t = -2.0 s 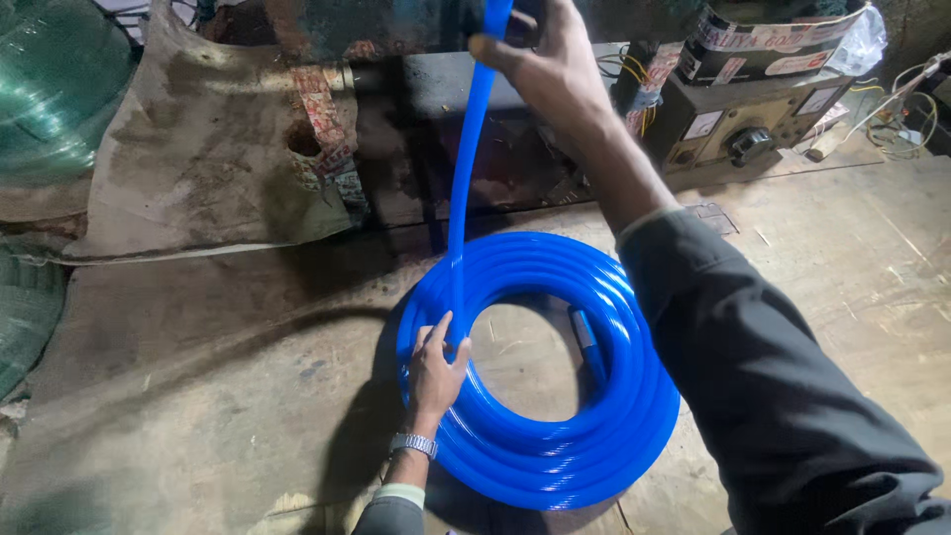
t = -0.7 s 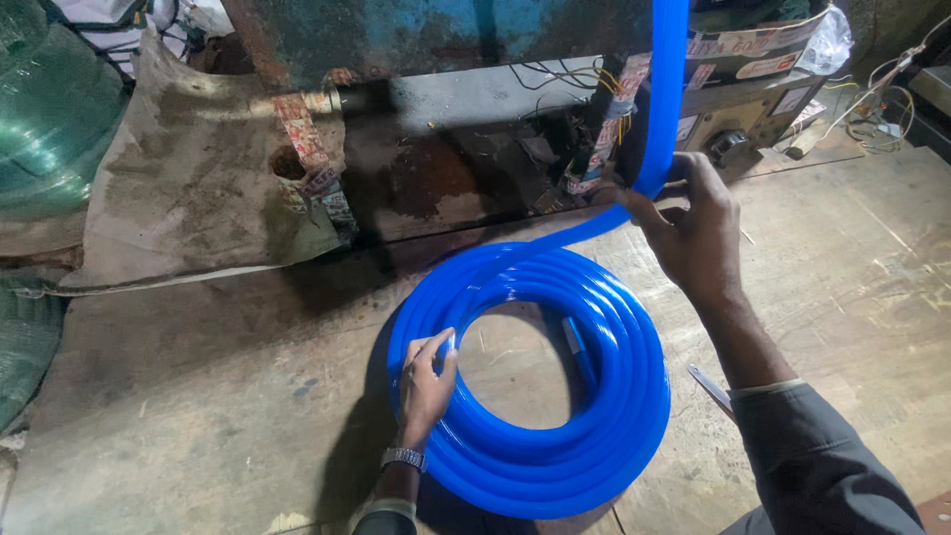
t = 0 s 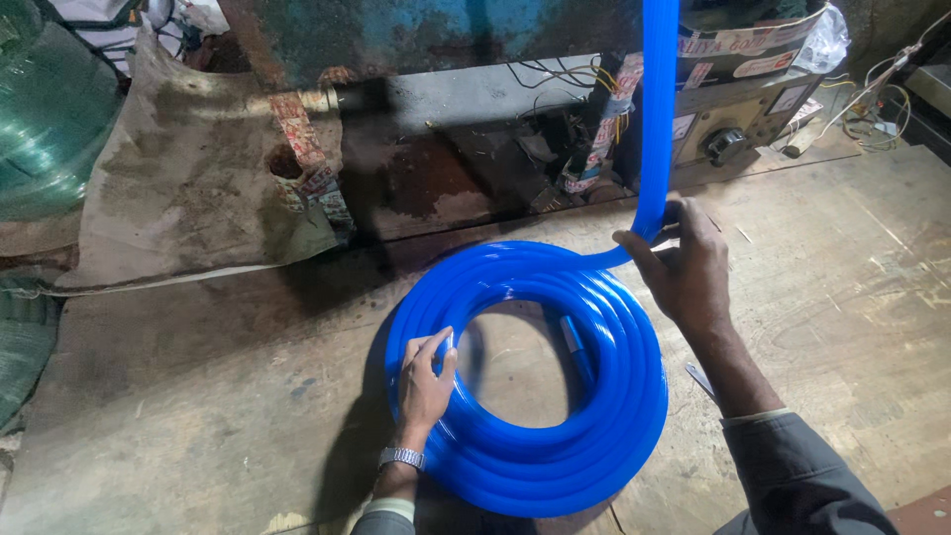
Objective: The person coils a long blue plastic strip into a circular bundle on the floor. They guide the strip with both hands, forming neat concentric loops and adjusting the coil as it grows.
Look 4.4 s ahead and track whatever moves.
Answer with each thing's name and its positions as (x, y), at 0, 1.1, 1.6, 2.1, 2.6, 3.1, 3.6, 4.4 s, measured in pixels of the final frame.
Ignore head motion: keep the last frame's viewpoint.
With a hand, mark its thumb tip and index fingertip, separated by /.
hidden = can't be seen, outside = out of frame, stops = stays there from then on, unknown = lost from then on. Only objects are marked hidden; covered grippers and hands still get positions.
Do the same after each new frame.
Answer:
long blue plastic hose: (522, 275) (523, 274) (528, 273) (540, 275) (541, 274) (539, 274) (542, 277) (569, 284)
left hand: (450, 350)/(449, 328) (452, 350)/(451, 328) (437, 347)/(444, 324) (453, 358)/(447, 336) (461, 373)/(443, 341) (460, 356)/(448, 327) (605, 198)/(568, 156) (559, 323)/(550, 289)
right hand: (620, 228)/(657, 215) (614, 278)/(646, 266) (618, 291)/(648, 279) (621, 309)/(652, 300) (629, 326)/(653, 320) (622, 344)/(648, 333) (604, 364)/(622, 349) (612, 369)/(630, 330)

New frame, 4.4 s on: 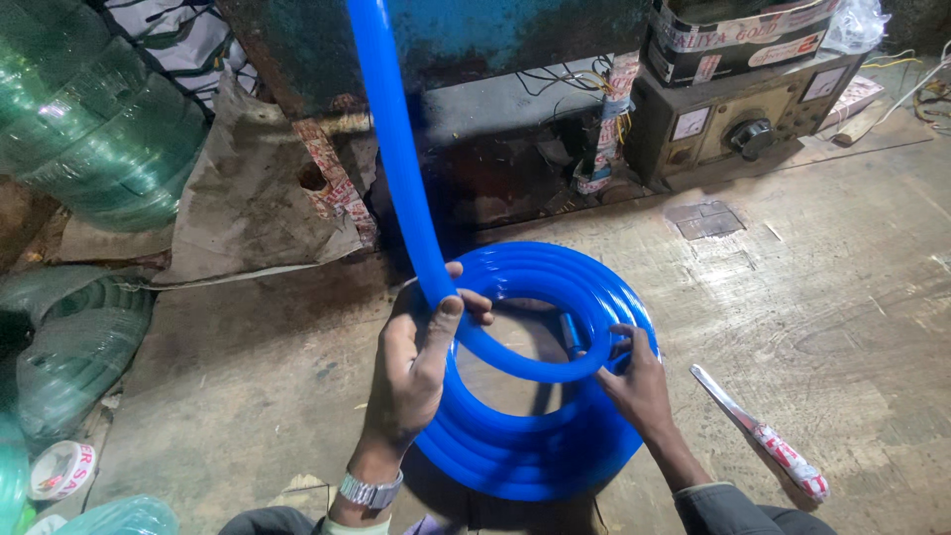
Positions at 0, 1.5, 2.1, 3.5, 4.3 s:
left hand: (452, 299)/(463, 274) (512, 372)/(545, 392) (513, 386)/(533, 380) (478, 384)/(489, 406) (397, 349)/(411, 345)
right hand: (590, 362)/(611, 324) (609, 352)/(621, 334) (607, 360)/(618, 335) (546, 447)/(534, 420) (553, 446)/(536, 420)

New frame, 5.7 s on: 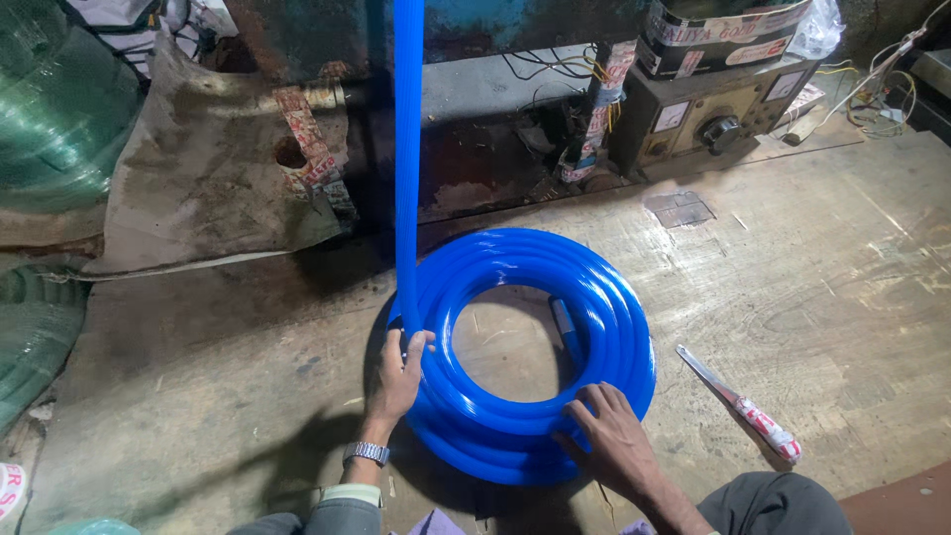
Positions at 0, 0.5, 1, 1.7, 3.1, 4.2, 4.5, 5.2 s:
long blue plastic hose: (520, 260) (517, 260) (513, 260) (514, 259) (492, 250) (504, 256) (507, 256) (513, 256)
left hand: (419, 334)/(428, 338) (419, 331)/(426, 339) (425, 334)/(401, 317) (431, 333)/(404, 309) (429, 330)/(413, 302) (426, 325)/(435, 314) stops
right hand: (553, 433)/(571, 415) (536, 438)/(528, 420) (533, 442)/(501, 418) (515, 432)/(487, 407) (446, 40)/(461, 8) (594, 133)/(618, 104) (615, 147)/(638, 121) (627, 177)/(642, 151)

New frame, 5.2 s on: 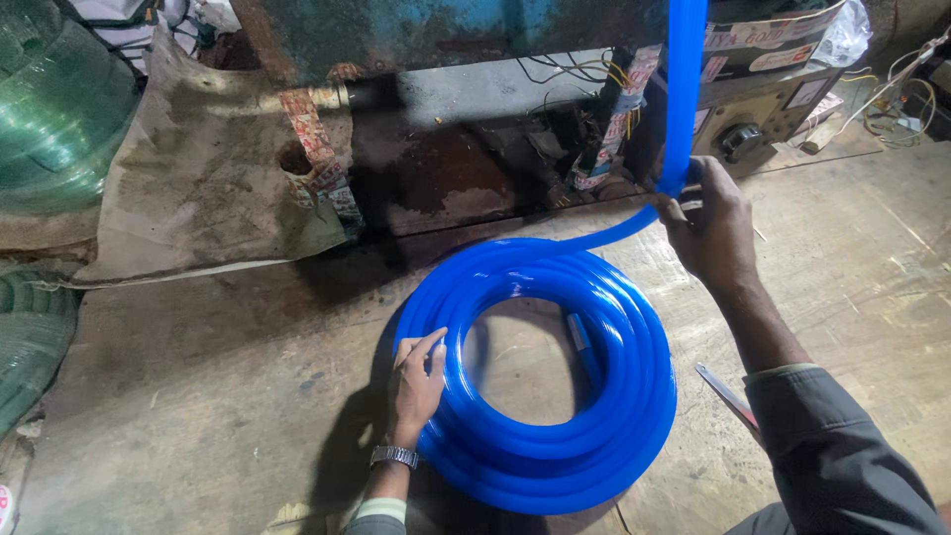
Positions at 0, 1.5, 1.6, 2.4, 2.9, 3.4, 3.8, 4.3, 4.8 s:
left hand: (439, 348)/(447, 330) (443, 348)/(447, 330) (441, 349)/(447, 330) (445, 347)/(449, 331) (442, 345)/(443, 329) (425, 342)/(424, 327) (436, 363)/(425, 346) (455, 383)/(433, 347) (478, 334)/(450, 303)
right hand: (658, 192)/(675, 165) (655, 248)/(664, 232) (657, 250)/(666, 235) (655, 267)/(663, 247) (663, 288)/(669, 269) (652, 320)/(664, 302) (656, 347)/(665, 324) (650, 361)/(662, 334) (645, 368)/(651, 342)

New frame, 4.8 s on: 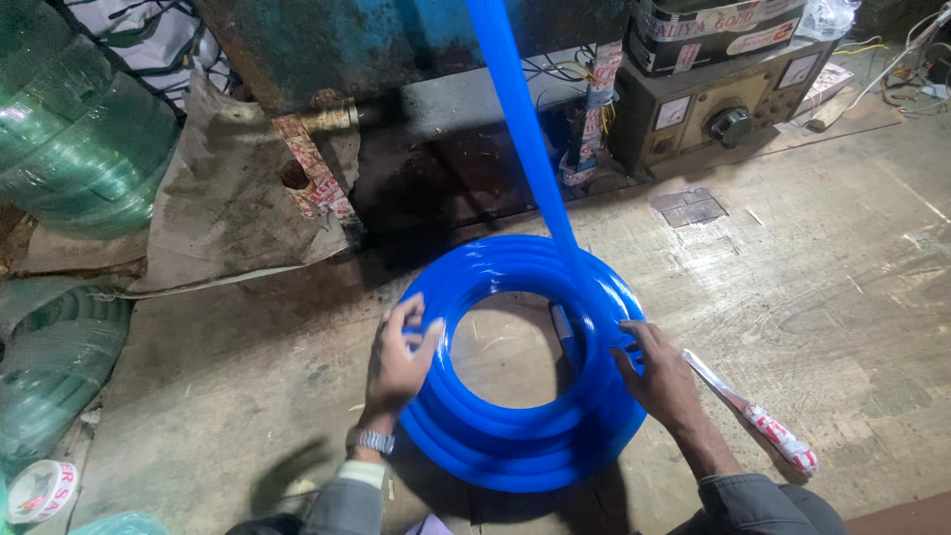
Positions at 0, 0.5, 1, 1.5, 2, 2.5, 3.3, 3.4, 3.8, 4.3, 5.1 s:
left hand: (441, 322)/(420, 296) (510, 175)/(469, 133) (508, 258)/(485, 221) (474, 298)/(505, 270) (489, 355)/(529, 340) (526, 370)/(531, 369) (515, 382)/(527, 398) (508, 385)/(518, 406) (497, 392)/(507, 412) (482, 395)/(494, 422) (466, 399)/(488, 431)
right hand: (611, 352)/(617, 326) (613, 361)/(616, 339) (622, 365)/(610, 329) (636, 352)/(619, 327) (608, 341)/(621, 334) (628, 329)/(638, 318) (612, 345)/(632, 328) (614, 347)/(629, 328) (613, 355)/(623, 327) (612, 363)/(618, 328) (601, 394)/(619, 346)

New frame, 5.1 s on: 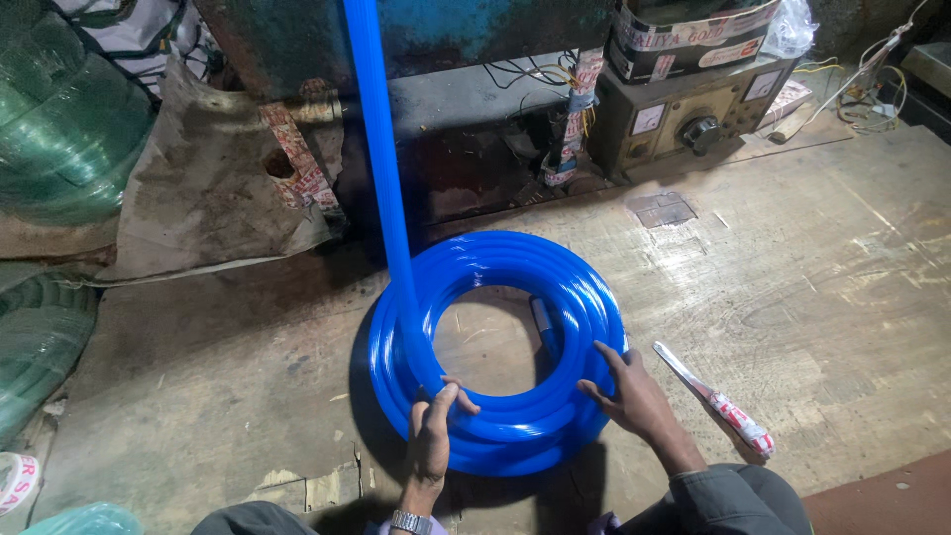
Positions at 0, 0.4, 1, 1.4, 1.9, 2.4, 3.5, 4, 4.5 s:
left hand: (450, 385)/(471, 416) (444, 382)/(437, 375) (442, 394)/(438, 385) (423, 377)/(416, 382) (388, 334)/(383, 326) (383, 334)/(394, 348) (402, 338)/(381, 323) (401, 338)/(378, 314) (403, 336)/(384, 313)
right hand: (578, 384)/(596, 339) (543, 439)/(533, 420) (553, 443)/(547, 417) (549, 444)/(545, 415) (521, 439)/(507, 427) (503, 440)/(489, 424) (494, 442)/(466, 420) (495, 445)/(465, 419) (487, 440)/(467, 420)

